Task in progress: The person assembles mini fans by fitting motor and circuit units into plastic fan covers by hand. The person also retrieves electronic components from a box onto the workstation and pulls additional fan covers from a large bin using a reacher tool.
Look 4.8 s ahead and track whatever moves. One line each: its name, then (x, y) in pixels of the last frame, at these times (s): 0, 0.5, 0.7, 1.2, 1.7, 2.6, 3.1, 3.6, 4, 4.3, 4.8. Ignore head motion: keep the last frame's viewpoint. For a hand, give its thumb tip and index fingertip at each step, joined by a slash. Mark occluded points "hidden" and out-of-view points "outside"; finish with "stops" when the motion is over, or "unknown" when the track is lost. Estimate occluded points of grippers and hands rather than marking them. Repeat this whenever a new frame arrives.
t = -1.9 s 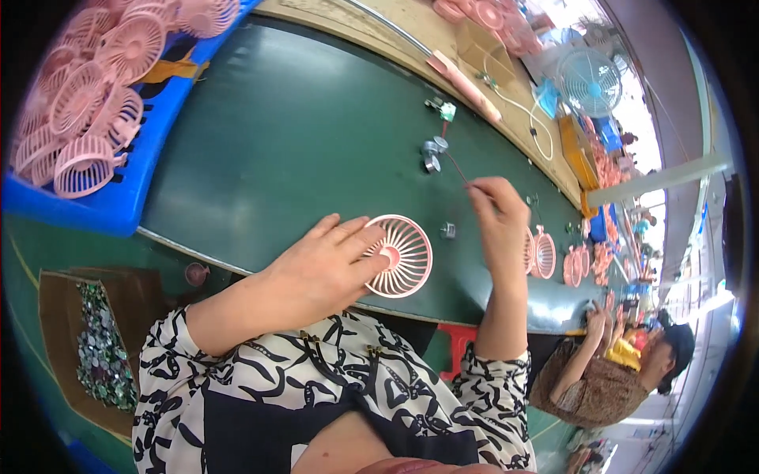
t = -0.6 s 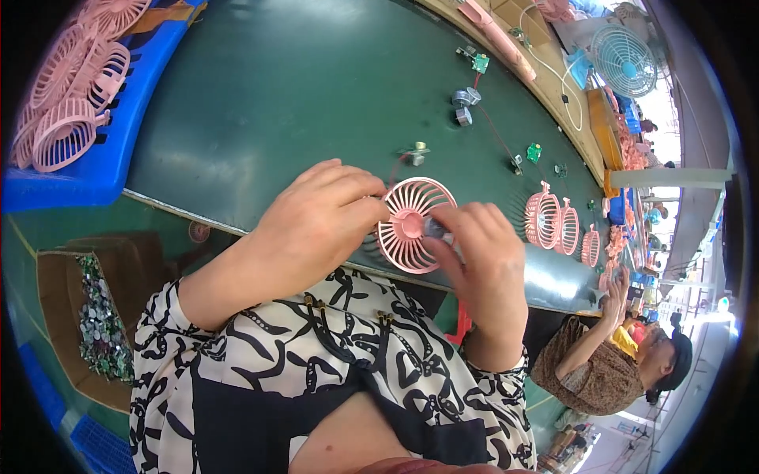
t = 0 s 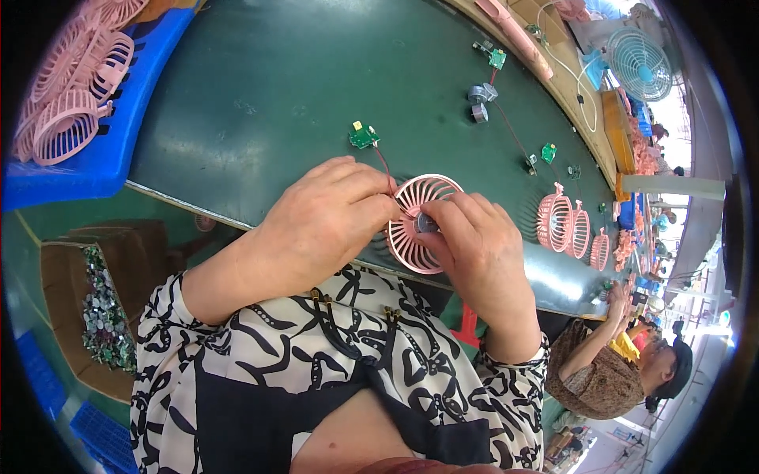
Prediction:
pink fan cover: (427, 223) (441, 234) (441, 231) (445, 221) (565, 221) (567, 230) stops
pink fan cover: hidden hidden hidden outside (446, 166) (432, 248) (425, 253) (418, 251) (410, 243) (407, 246) (409, 236)
motor with wired circuit board: (364, 136) (384, 142) (372, 139) (345, 132) (543, 161) (553, 167) (559, 171) stops
motor with wired circuit board: (530, 164) (530, 164) (530, 164) (530, 164) (530, 164) (558, 175) (493, 131) (467, 130) (448, 163) (406, 146) (400, 133)
left hand: (373, 224)/(390, 211) (392, 216)/(406, 187) outside outside (399, 178)/(421, 168) (376, 241)/(392, 224) (369, 244)/(386, 233) (362, 243)/(378, 232) (361, 235)/(377, 223) stops
right hand: (419, 238)/(425, 212) (432, 300)/(441, 253) (442, 298)/(458, 258) (461, 292)/(486, 261) (568, 244)/(585, 229) (573, 168)/(576, 165) (491, 215)/(505, 205) (451, 237)/(460, 210) (417, 266)/(423, 237) (410, 260)/(406, 232) (399, 295)/(402, 244)

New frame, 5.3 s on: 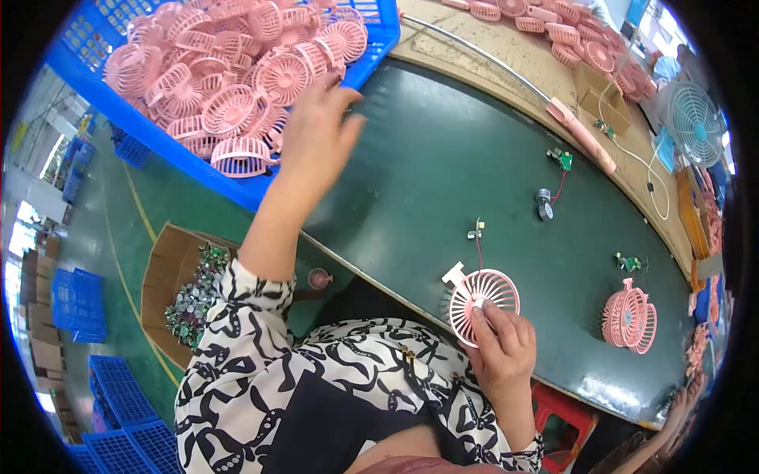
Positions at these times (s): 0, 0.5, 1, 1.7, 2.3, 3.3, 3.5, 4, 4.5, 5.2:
pink fan cover: (484, 307) (486, 300) (600, 288) stops
pink fan cover: (285, 78) (320, 89) (449, 208) (412, 231) (453, 282) (431, 271) (417, 269) (503, 275) (515, 287) (518, 286)
motor with wired circuit board: (477, 231) (477, 230) (587, 225) stops
motor with wired circuit board: (565, 161) (565, 161) (565, 161) (558, 157) (544, 216) (540, 207) (509, 218) (501, 193) (522, 204) (491, 218)
left hand: (356, 123)/(351, 102) (377, 120)/(376, 115) (432, 254)/(458, 236) (414, 269)/(429, 234) (436, 292)/(447, 285) (430, 292)/(438, 284) (421, 289)/(428, 280) (451, 280)/(463, 272) (459, 275)/(471, 269) (462, 281)/(473, 273)
right hand: (469, 340)/(471, 313) (479, 341)/(491, 311) (582, 295)/(597, 273) (547, 161)/(560, 156) (545, 279)/(548, 272) (536, 272)/(540, 267) (527, 226)/(521, 227) (526, 270)/(539, 261) (542, 278)/(556, 279) (495, 304)/(499, 291)

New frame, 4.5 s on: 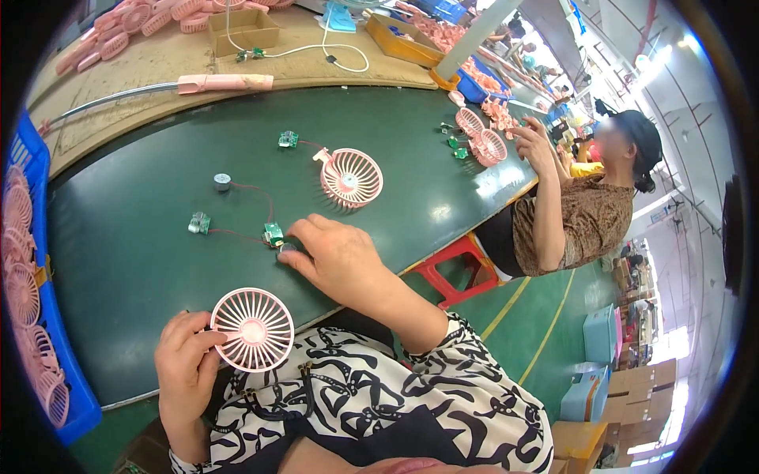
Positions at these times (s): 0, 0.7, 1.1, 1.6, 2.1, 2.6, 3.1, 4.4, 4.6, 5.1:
pink fan cover: (251, 329) (251, 329) (269, 328) (273, 329) (268, 324) (287, 244) (390, 162) stops
pink fan cover: (27, 304) (27, 304) (27, 304) (27, 304) (27, 304) (27, 304) (27, 304) (137, 303) (141, 311) (154, 304)
motor with wired circuit board: (199, 223) (170, 298) (184, 293) (190, 289) (189, 289) (231, 261) (370, 122) stops
motor with wired circuit board: (273, 233) (273, 233) (273, 233) (273, 233) (273, 233) (273, 233) (273, 233) (213, 297) (199, 326) (207, 239)
left hand: (216, 350)/(215, 339) (224, 352)/(221, 340) (219, 364)/(213, 353) (217, 372)/(211, 363) (212, 368)/(207, 357) (119, 352)/(104, 335) (68, 354)/(49, 344) (151, 348)/(137, 327) (115, 350)/(108, 327) (129, 354)/(131, 319)
right hand: (282, 263)/(296, 245) (267, 336)/(255, 325) (248, 352)/(246, 339) (258, 358)/(229, 347) (266, 378)/(226, 354) (288, 302)/(256, 285) (332, 257)/(314, 223) (226, 357)/(186, 336) (235, 295)/(193, 283) (287, 271)/(284, 258)

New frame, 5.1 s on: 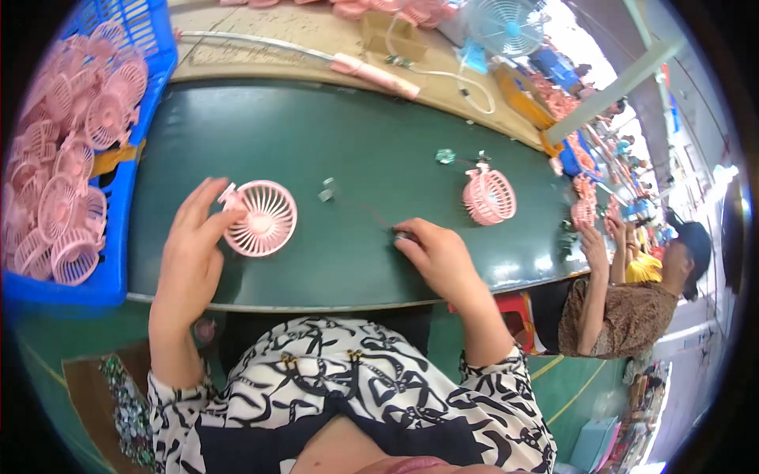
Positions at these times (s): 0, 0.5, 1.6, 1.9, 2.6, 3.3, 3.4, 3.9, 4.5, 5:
pink fan cover: (259, 218) (309, 257) (330, 258) (402, 231) (570, 225) (570, 225) hidden hidden hidden hidden
motor with wired circuit board: (328, 190) (331, 181) (270, 215) (337, 231) (570, 203) hidden hidden hidden hidden hidden
bunch of motors and circuit boards: hidden hidden hidden hidden hidden hidden hidden hidden (474, 191) (417, 189)
left hand: (207, 248)/(236, 215) (274, 280)/(278, 259) (290, 276)/(292, 258) (249, 259)/(255, 242) (274, 237)/(275, 227) (387, 209)/(392, 204) (506, 223)/(511, 222) (665, 262)/(665, 250) outside (303, 172)/(246, 124)
right hand: (397, 244)/(397, 233) (380, 252)/(387, 234) (341, 305)/(320, 270) (396, 268)/(392, 239) (526, 225)/(551, 210) (515, 281)/(520, 268) (579, 318)/(586, 308) (664, 290)/(666, 281) (680, 252)/(687, 237) (535, 307)/(503, 283)

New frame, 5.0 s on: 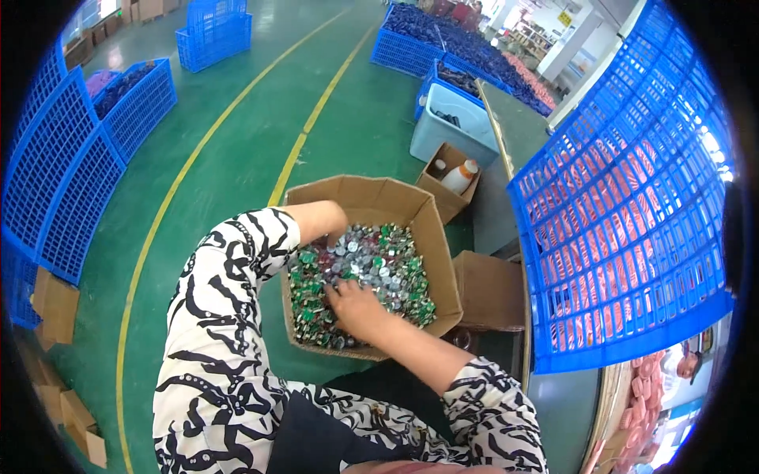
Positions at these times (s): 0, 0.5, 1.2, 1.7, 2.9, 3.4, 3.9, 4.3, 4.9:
bunch of motors and circuit boards: (338, 273) (343, 254) (342, 255) (333, 256) (325, 261) (328, 261) (329, 263) (337, 259) (342, 244)
left hand: (325, 253)/(327, 236) (337, 246)/(338, 227) (339, 251)/(339, 223) (337, 251)/(335, 233) (331, 273)/(336, 252) (337, 271)/(340, 248) (338, 274)/(344, 253) (351, 263)/(354, 260) (363, 240)/(369, 241)
right hand: (338, 325)/(327, 287) (329, 299)/(319, 266) (324, 313)/(319, 264) (319, 310)/(313, 263) (310, 314)/(301, 274) (313, 314)/(305, 277) (313, 314)/(306, 283) (322, 311)/(319, 276) (352, 286)/(335, 253)

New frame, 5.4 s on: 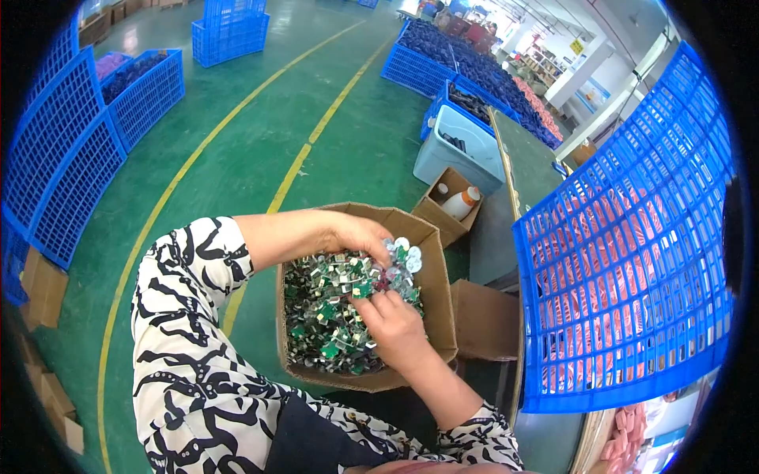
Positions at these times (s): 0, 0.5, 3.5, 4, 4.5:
bunch of motors and circuit boards: (362, 282) (403, 249) (354, 316) (381, 312) (404, 325)
left hand: (385, 270)/(393, 265) (441, 205)/(443, 210) (277, 257)/(287, 255) (376, 257)/(386, 258) (417, 329)/(427, 339)
right hand: (367, 318)/(352, 300) (415, 273)/(405, 260) unknown

